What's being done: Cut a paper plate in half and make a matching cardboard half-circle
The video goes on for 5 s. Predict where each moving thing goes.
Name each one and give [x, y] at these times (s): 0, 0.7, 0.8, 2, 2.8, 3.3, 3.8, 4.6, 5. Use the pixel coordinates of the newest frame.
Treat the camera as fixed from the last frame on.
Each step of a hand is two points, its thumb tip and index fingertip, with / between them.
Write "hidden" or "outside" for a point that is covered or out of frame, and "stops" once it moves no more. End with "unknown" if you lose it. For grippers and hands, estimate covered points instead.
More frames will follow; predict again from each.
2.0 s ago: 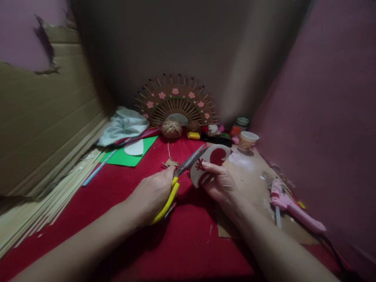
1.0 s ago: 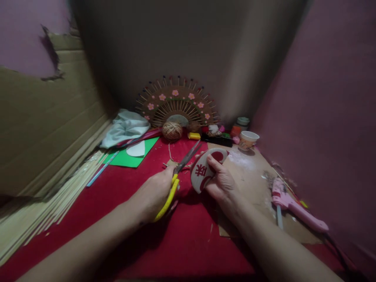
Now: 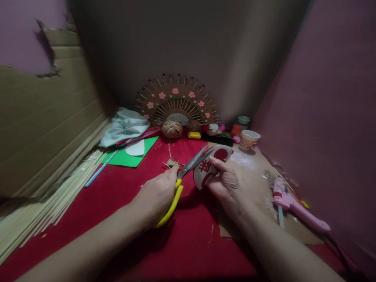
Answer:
yellow-handled scissors: [179, 178] [178, 178] [177, 176] [177, 176] [176, 177] [172, 170] [177, 176] [173, 175] [172, 172]
paper plate and cardboard half-circle: [209, 163] [208, 164] [208, 163] [206, 167] [204, 168] [206, 167] [202, 170] stops
left hand: [178, 187]/[180, 167] [176, 189]/[175, 182] [176, 189]/[176, 179] [177, 189]/[178, 176] [176, 188]/[179, 176] [171, 181]/[176, 171] [174, 187]/[178, 167] [167, 182]/[170, 175] [171, 179]/[178, 168]
right hand: [209, 159]/[211, 153] [206, 159]/[209, 155] [207, 159]/[209, 155] [203, 164]/[205, 157] [209, 154]/[208, 153] [210, 154]/[207, 152] [206, 157]/[203, 154] [204, 159]/[201, 158] [203, 159]/[200, 159]

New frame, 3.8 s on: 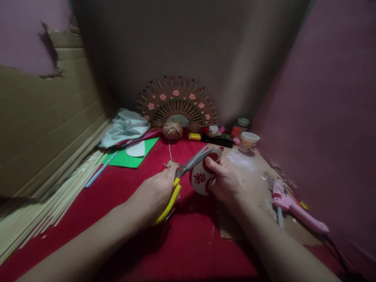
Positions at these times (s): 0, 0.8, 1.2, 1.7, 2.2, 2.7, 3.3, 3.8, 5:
yellow-handled scissors: [177, 177] [173, 176] [173, 173] [176, 174] [174, 175] [172, 171] [173, 175] [172, 177] [171, 168]
paper plate and cardboard half-circle: [203, 171] [203, 173] [203, 172] [201, 176] [202, 176] [203, 175] [202, 179] [203, 180] [201, 177]
left hand: [175, 188]/[179, 168] [168, 183]/[171, 176] [172, 180]/[178, 169] [173, 181]/[178, 166] [170, 182]/[173, 175] [169, 178]/[177, 166] [170, 182]/[176, 166] [169, 181]/[172, 173] [176, 179]/[178, 167]
right hand: [207, 158]/[204, 155] [205, 160]/[202, 159] [204, 161]/[201, 160] [200, 166]/[196, 165] [200, 165]/[195, 164] [203, 161]/[198, 159] [200, 167]/[195, 164] [199, 168]/[195, 168] [203, 164]/[202, 162]

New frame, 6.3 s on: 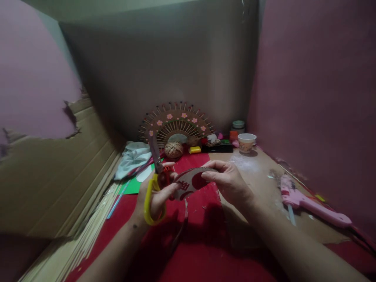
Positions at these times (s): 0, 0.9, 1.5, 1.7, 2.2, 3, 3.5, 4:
yellow-handled scissors: [158, 172] [152, 175] [157, 173] [155, 172] [149, 174] [152, 178] [153, 175] [147, 176]
paper plate and cardboard half-circle: [194, 181] [190, 172] [187, 177] [191, 168] [191, 177] [194, 192] [195, 189] [188, 169]
left hand: [179, 183]/[175, 170] [175, 182]/[171, 168] [178, 182]/[175, 170] [177, 182]/[175, 170] [171, 179]/[166, 164] [176, 184]/[171, 167] [175, 181]/[169, 169] [173, 177]/[163, 172]
right hand: [203, 176]/[203, 171] [211, 166]/[209, 163] [200, 182]/[195, 172] [210, 162]/[207, 161] [195, 184]/[195, 176] [194, 189]/[186, 190] [208, 161]/[189, 175] [213, 163]/[203, 167]

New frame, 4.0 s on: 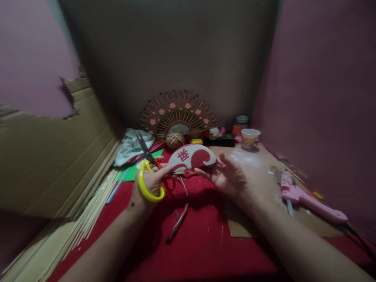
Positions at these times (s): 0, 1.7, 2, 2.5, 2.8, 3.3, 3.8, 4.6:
yellow-handled scissors: [150, 162] [183, 176] [184, 177] [183, 177] [183, 178] [182, 176] stops
paper plate and cardboard half-circle: [192, 158] [220, 153] [219, 153] [219, 156] [218, 156] [218, 153] [217, 153] [212, 157]
left hand: [176, 165]/[166, 160] [184, 185]/[187, 172] [184, 190]/[186, 174] [182, 192]/[183, 177] [181, 186]/[184, 178] [183, 180]/[181, 182] [182, 184]/[185, 171] [183, 182]/[186, 169]
right hand: [219, 154]/[208, 157] [211, 157]/[210, 158] [210, 157]/[208, 158] [209, 159]/[209, 161] [209, 159]/[210, 161] [211, 158]/[211, 160] [213, 157]/[212, 157] [206, 163]/[201, 165]

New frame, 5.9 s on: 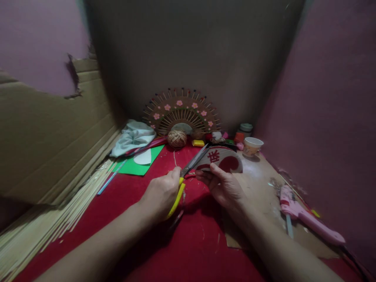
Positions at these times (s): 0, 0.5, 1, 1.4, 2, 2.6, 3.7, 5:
yellow-handled scissors: [182, 175] [182, 177] [172, 167] [163, 161] [181, 173] [181, 176] [179, 175] hidden
paper plate and cardboard half-circle: [219, 160] [220, 160] [219, 166] [193, 188] [204, 177] [206, 177] [206, 179] [206, 181]
left hand: [180, 183]/[182, 177] [177, 184]/[179, 180] [185, 165]/[187, 171] [183, 175]/[181, 161] [180, 181]/[188, 168] [179, 182]/[186, 177] [179, 181]/[185, 174] unknown
right hand: [211, 166]/[209, 167] [211, 165]/[209, 167] [206, 169]/[202, 164] [209, 168]/[207, 152] [208, 168]/[203, 162] [208, 167]/[203, 162] [207, 169]/[202, 165] [205, 172]/[201, 168]

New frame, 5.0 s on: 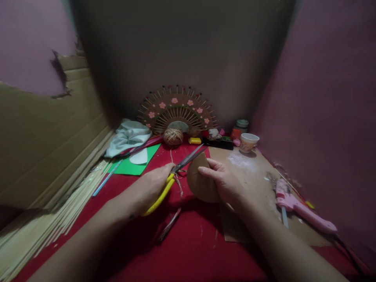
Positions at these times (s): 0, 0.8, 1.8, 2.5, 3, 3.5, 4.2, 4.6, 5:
right hand: [201, 169]/[197, 165] [199, 173]/[195, 168] [203, 168]/[201, 164] [206, 163]/[203, 158] [207, 163]/[204, 159] [206, 164]/[202, 159] [208, 162]/[206, 158] [209, 162]/[207, 158] [209, 161]/[208, 156]

